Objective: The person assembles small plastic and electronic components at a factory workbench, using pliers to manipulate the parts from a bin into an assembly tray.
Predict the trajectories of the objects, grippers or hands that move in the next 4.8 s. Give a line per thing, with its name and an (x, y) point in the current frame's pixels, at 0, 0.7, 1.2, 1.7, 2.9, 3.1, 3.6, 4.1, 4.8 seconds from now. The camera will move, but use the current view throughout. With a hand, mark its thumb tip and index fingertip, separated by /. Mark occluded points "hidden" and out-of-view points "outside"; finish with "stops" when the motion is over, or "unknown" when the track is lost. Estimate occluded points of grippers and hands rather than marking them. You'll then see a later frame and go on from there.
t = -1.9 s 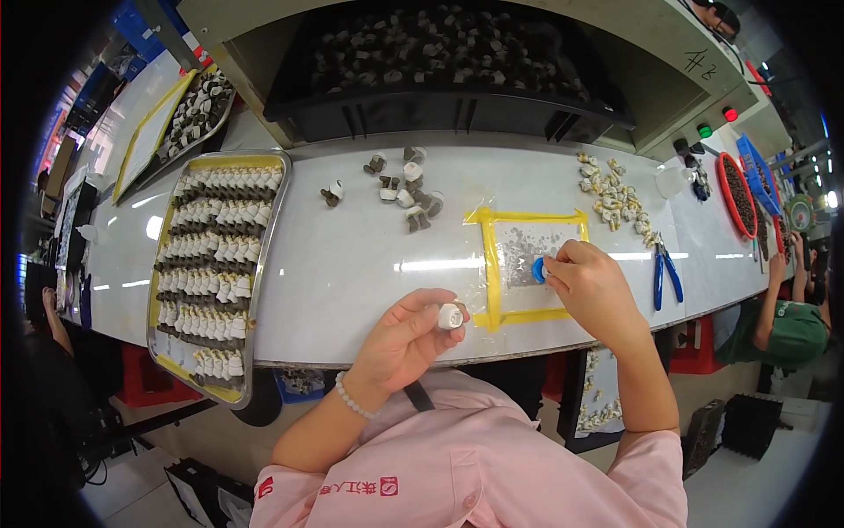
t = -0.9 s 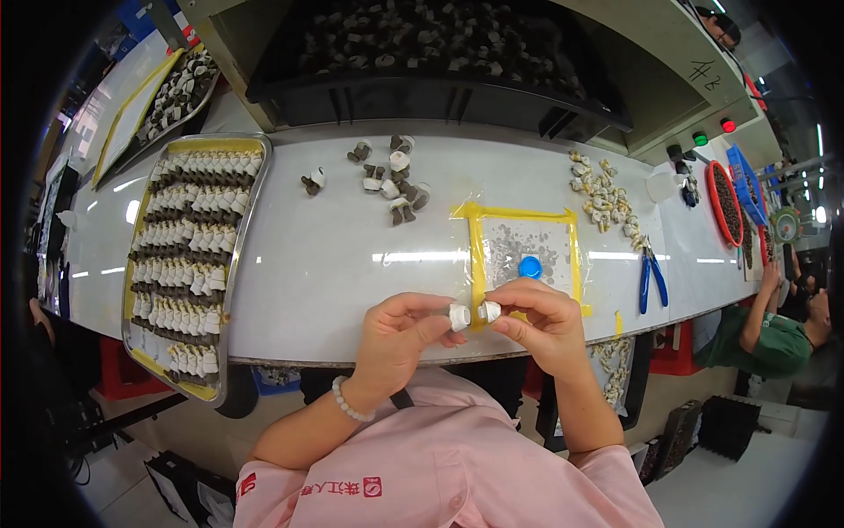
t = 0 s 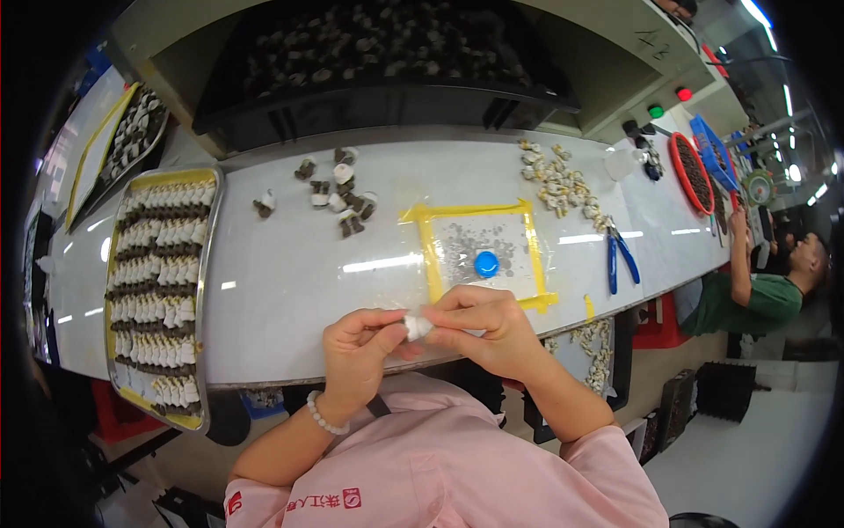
white and brown figurine lower body: (411, 327) (188, 332) (150, 388) hidden hidden hidden hidden hidden hidden
white and gold figurine upper body: (426, 325) (194, 312) (148, 376) hidden hidden hidden hidden hidden hidden
white and brown figurine lower body: (351, 224) (351, 224) (351, 224) (351, 224) (393, 314) (386, 309) (387, 309) (382, 303) (395, 312)
white and gold figurine upper body: hidden hidden (589, 241) (588, 245) (534, 242) (531, 245) (521, 249) (512, 253) (494, 265)
left hand: (397, 328)/(402, 314) (191, 353)/(169, 337) (152, 398)/(142, 390) (161, 371)/(147, 359) (362, 309)/(384, 296) (358, 303)/(388, 289) (364, 300)/(392, 284) (374, 309)/(401, 291) (376, 307)/(393, 293)
right hand: (435, 338)/(422, 313) (610, 232)/(607, 214) (581, 241)/(577, 229) (570, 239)/(578, 227) (538, 259)/(539, 235) (543, 253)/(535, 227) (533, 259)/(523, 240) (522, 265)/(513, 243) (505, 273)/(493, 255)

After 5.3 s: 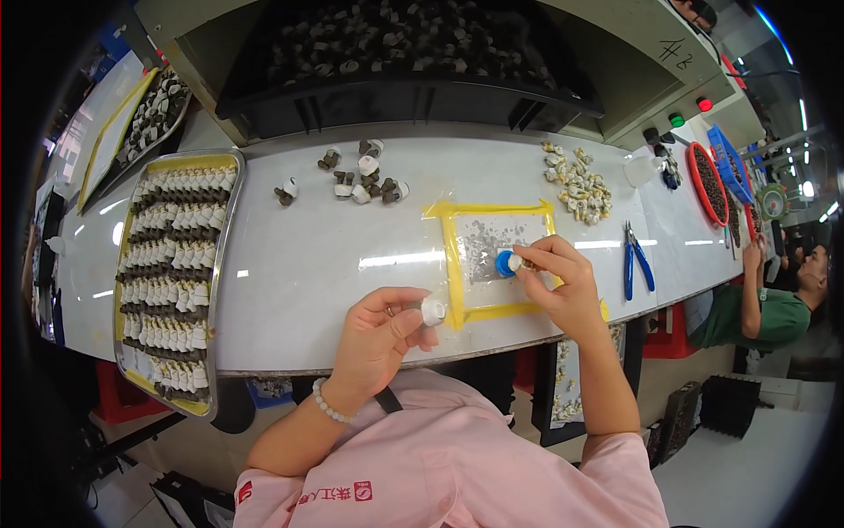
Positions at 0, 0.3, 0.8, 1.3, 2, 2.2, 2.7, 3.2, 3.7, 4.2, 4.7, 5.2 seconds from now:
white and brown figurine lower body: (431, 310) (437, 309) (443, 315) (443, 317) (423, 315) (321, 316) (140, 373) hidden hidden hidden hidden hidden
white and gold figurine upper body: (517, 263) (496, 287) (469, 310) (456, 316) (436, 308) (342, 301) (140, 359) hidden hidden hidden hidden hidden
translucent glue bottle: (641, 170) (641, 170) (641, 170) (641, 170) (641, 170) (641, 170) (646, 173) (611, 259) (560, 278) (552, 275) (565, 265) (652, 202)
left hand: (407, 314)/(419, 292) (415, 314)/(427, 293) (424, 321)/(434, 298) (429, 325)/(439, 304) (408, 324)/(407, 301) (318, 327)/(304, 300) (144, 384)/(133, 375) (154, 373)/(151, 368) (146, 368)/(146, 368) (148, 368)/(147, 372) (135, 365)/(129, 355) (327, 231)/(324, 187)
right hand: (522, 275)/(515, 253) (500, 300)/(490, 273) (474, 324)/(461, 294) (465, 330)/(452, 301) (565, 254)/(576, 214) (650, 191)/(670, 179) (652, 162)/(651, 154) (610, 259)/(603, 240) (550, 297)/(564, 269) (548, 291)/(566, 266) (550, 286)/(564, 255) (645, 194)/(650, 191)

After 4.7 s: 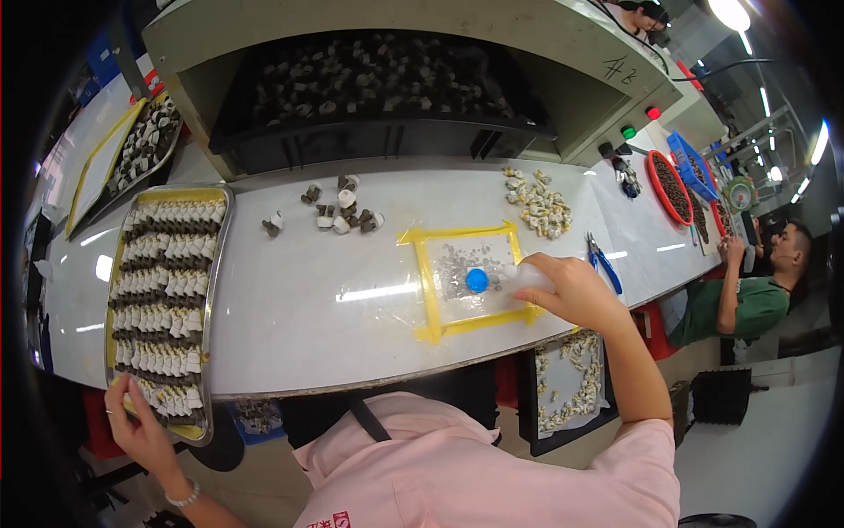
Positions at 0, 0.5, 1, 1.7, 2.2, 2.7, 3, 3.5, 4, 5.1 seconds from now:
white and brown figurine lower body: (273, 226) (273, 226) (307, 259) (371, 316) (377, 323) (385, 327) (388, 328) (402, 340) (409, 326) (419, 333)
white and gold figurine upper body: hidden hidden hidden (519, 284) (517, 287) (518, 287) (513, 284) (483, 280) (485, 279) (432, 331)
translucent glue bottle: (530, 277) (613, 213) stops
left hand: (131, 388)/(124, 378) (312, 261)/(309, 220) (286, 247)/(288, 214) (368, 332)/(371, 297) (362, 323)/(383, 296) (375, 337)/(387, 292) (378, 340)/(386, 306) (395, 346)/(399, 326) (396, 335)/(402, 312) (407, 342)/(411, 323)
right hand: (520, 299)/(531, 269) (606, 206)/(611, 203) (573, 244)/(579, 224) (520, 294)/(520, 276) (522, 297)/(520, 281) (521, 297)/(522, 280) (521, 292)/(521, 277) (488, 288)/(483, 275) (490, 287)/(484, 273) (439, 342)/(429, 322)

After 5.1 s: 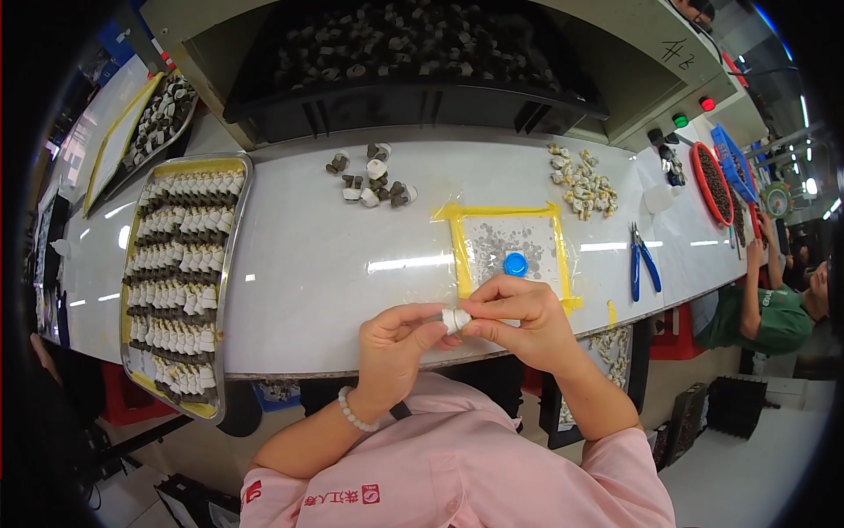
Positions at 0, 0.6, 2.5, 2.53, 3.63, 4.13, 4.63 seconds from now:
white and brown figurine lower body: (448, 321) (387, 323) hidden hidden hidden hidden hidden
white and gold figurine upper body: (463, 318) (406, 314) hidden hidden hidden hidden hidden
white and brown figurine lower body: (352, 189) (352, 189) hidden hidden (360, 290) (377, 301) (425, 318)
white and gold figurine upper body: hidden hidden (580, 249) (580, 250) (556, 274) (522, 264) (527, 264)
left hand: (435, 328)/(441, 307) (386, 340)/(375, 313) (346, 214)/(351, 182) (349, 214)/(355, 182) (377, 298)/(364, 278) (388, 312)/(391, 276) (421, 324)/(424, 294)
right hand: (469, 330)/(460, 308) (542, 241)/(541, 225) (570, 246)/(572, 230) (571, 251)/(572, 233) (553, 284)/(553, 268) (525, 273)/(520, 259) (529, 274)/(523, 255)

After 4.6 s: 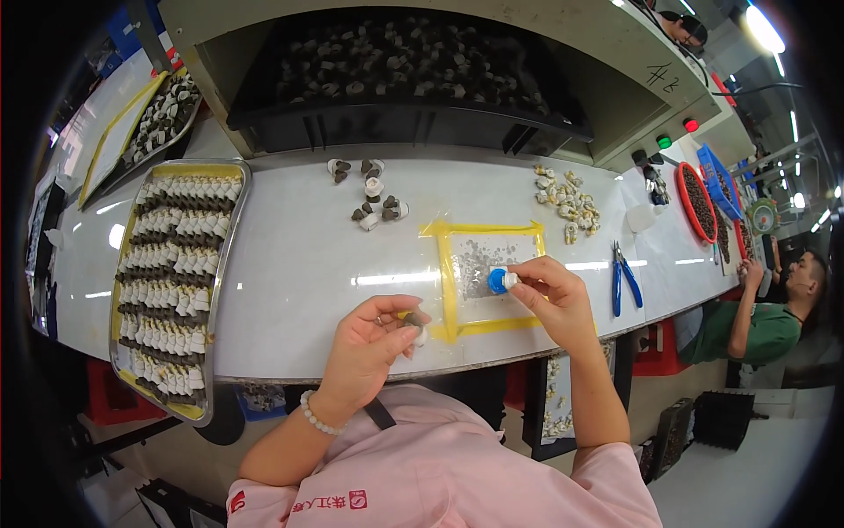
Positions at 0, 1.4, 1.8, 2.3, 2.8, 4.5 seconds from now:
white and brown figurine lower body: (414, 327) (437, 345) (440, 341) (434, 338) (129, 349) hidden
white and gold figurine upper body: (512, 280) (451, 340) (454, 336) (453, 335) (130, 334) hidden
left hand: (409, 334)/(413, 306) (425, 361)/(430, 332) (431, 358)/(438, 330) (422, 354)/(425, 326) (139, 368)/(123, 353) (369, 246)/(382, 223)
right hand: (513, 289)/(509, 272) (459, 353)/(450, 329) (459, 349)/(450, 325) (496, 309)/(493, 286) (578, 231)/(583, 222) (553, 259)/(556, 243)

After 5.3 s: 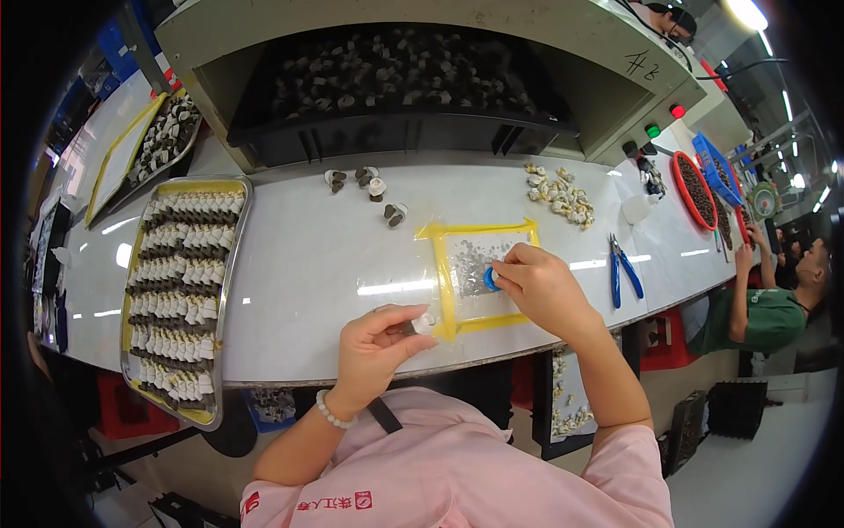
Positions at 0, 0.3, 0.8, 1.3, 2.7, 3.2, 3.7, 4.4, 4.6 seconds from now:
white and brown figurine lower body: (422, 321) (422, 326) (429, 331) (433, 335) (129, 375) (139, 374) hidden hidden hidden
white and gold figurine upper body: (497, 275) (507, 271) (457, 322) (444, 329) (130, 363) (141, 360) hidden hidden hidden
white and brown figurine lower body: (394, 214) (394, 214) (394, 214) (394, 214) (394, 214) (394, 214) (394, 214) (423, 303) (423, 324)
white and gold figurine upper body: hidden hidden hidden hidden hidden (571, 239) (555, 252) (511, 275) (501, 277)
left hand: (427, 345)/(424, 313) (427, 345)/(420, 308) (430, 350)/(426, 320) (431, 351)/(424, 321) (137, 382)/(123, 371) (143, 386)/(136, 369) (295, 308)/(292, 281) (416, 313)/(429, 291) (414, 338)/(427, 308)
right hand: (502, 283)/(496, 268) (509, 281)/(505, 263) (462, 333)/(452, 307) (450, 344)/(438, 320) (572, 228)/(574, 212) (576, 244)/(573, 228) (561, 263)/(558, 244) (517, 283)/(516, 263) (507, 285)/(502, 269)

